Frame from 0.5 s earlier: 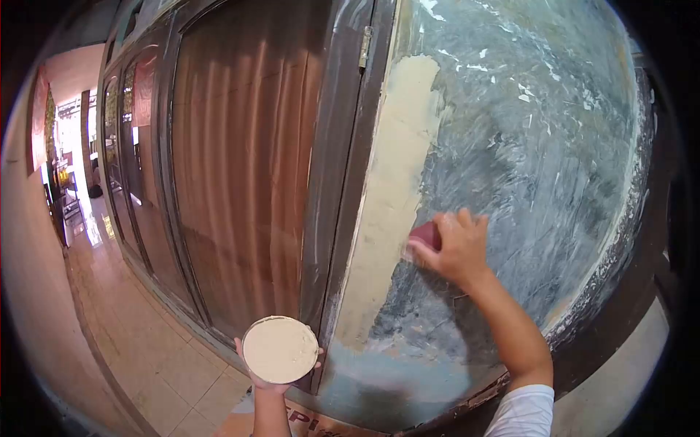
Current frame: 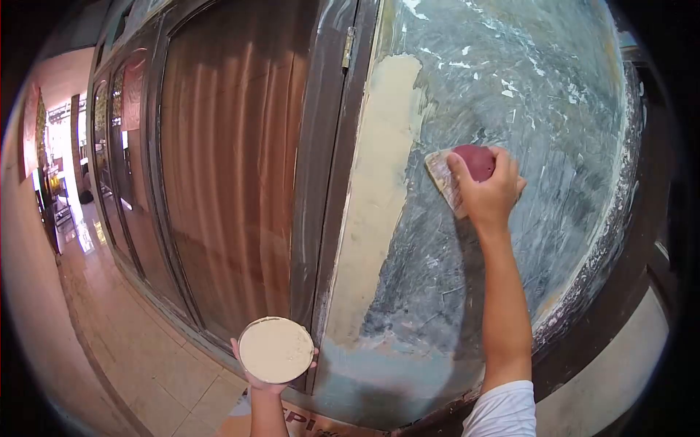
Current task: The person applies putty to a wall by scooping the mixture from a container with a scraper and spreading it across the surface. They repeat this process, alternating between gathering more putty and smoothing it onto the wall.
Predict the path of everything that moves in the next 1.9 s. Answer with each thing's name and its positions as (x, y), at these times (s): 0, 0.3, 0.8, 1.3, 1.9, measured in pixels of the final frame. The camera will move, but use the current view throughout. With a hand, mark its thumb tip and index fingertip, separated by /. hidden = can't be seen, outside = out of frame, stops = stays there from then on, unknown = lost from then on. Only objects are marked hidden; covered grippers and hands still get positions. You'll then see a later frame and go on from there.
scraper with dark red handle: (462, 170) (420, 215) (461, 170) (454, 170) (410, 238)
right hand: (453, 158)/(484, 153) (409, 219)/(433, 198) (447, 165)/(479, 158) (442, 164)/(473, 156) (401, 245)/(423, 225)

